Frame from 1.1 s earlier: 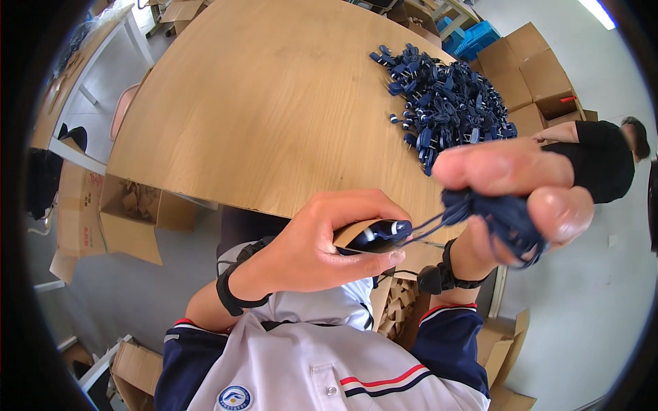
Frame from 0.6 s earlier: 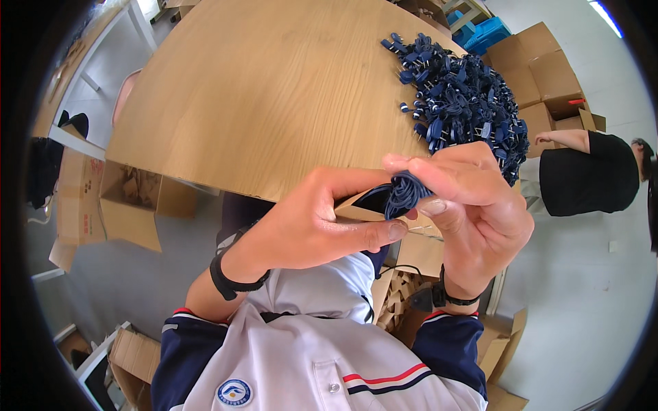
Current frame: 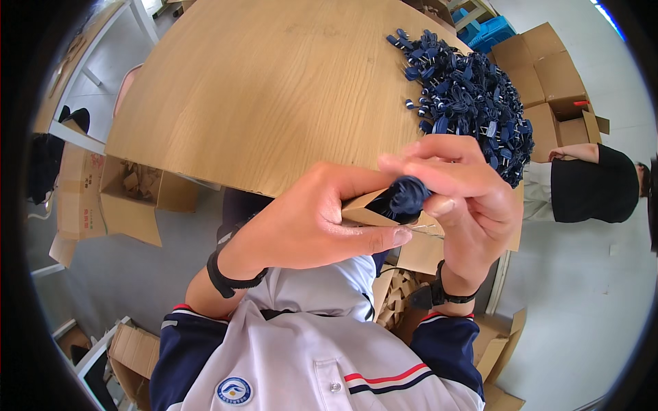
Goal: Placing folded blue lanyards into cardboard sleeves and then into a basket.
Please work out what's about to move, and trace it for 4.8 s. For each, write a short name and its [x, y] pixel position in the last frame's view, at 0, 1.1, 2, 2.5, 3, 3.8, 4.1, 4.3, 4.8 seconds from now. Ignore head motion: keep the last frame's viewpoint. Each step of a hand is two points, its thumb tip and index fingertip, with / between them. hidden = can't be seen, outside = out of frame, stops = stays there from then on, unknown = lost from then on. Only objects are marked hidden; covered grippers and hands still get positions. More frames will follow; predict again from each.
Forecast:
coiled dark blue cord: [404, 198] hidden [465, 167] hidden hidden hidden hidden hidden hidden
brown cardboard sleeve: [366, 211] [375, 152] [443, 191] [439, 248] [426, 235] [430, 222] [445, 196] [441, 192] [406, 215]
left hand: [405, 240]/[408, 206] [381, 119]/[421, 134] [374, 283]/[416, 291] [414, 271]/[381, 221] [406, 244]/[365, 214] [415, 241]/[421, 128] [412, 211]/[417, 220] [407, 215]/[394, 226] [393, 226]/[438, 172]
right hand: [429, 198]/[412, 172] [365, 206]/[398, 164] [442, 242]/[418, 137] [415, 270]/[378, 270] [408, 242]/[366, 248] [375, 235]/[389, 193] [409, 206]/[415, 158] [411, 206]/[422, 160] [413, 222]/[421, 213]

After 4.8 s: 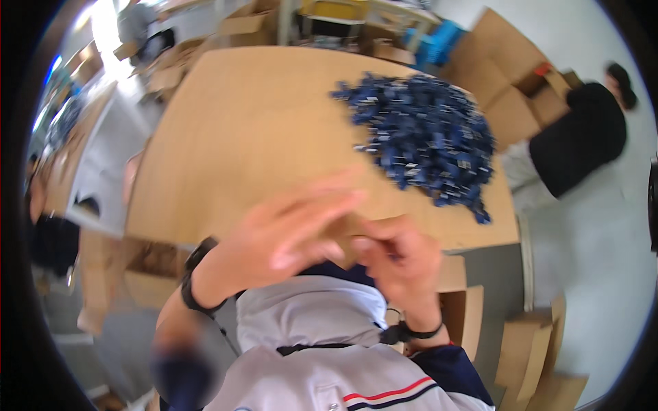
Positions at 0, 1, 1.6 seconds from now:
brown cardboard sleeve: [347, 236] [371, 247] [354, 298]
left hand: [335, 246]/[350, 198] [353, 241]/[368, 242] [361, 290]/[361, 293]
right hand: [364, 242]/[365, 233] [353, 252]/[357, 227] [351, 320]/[341, 311]

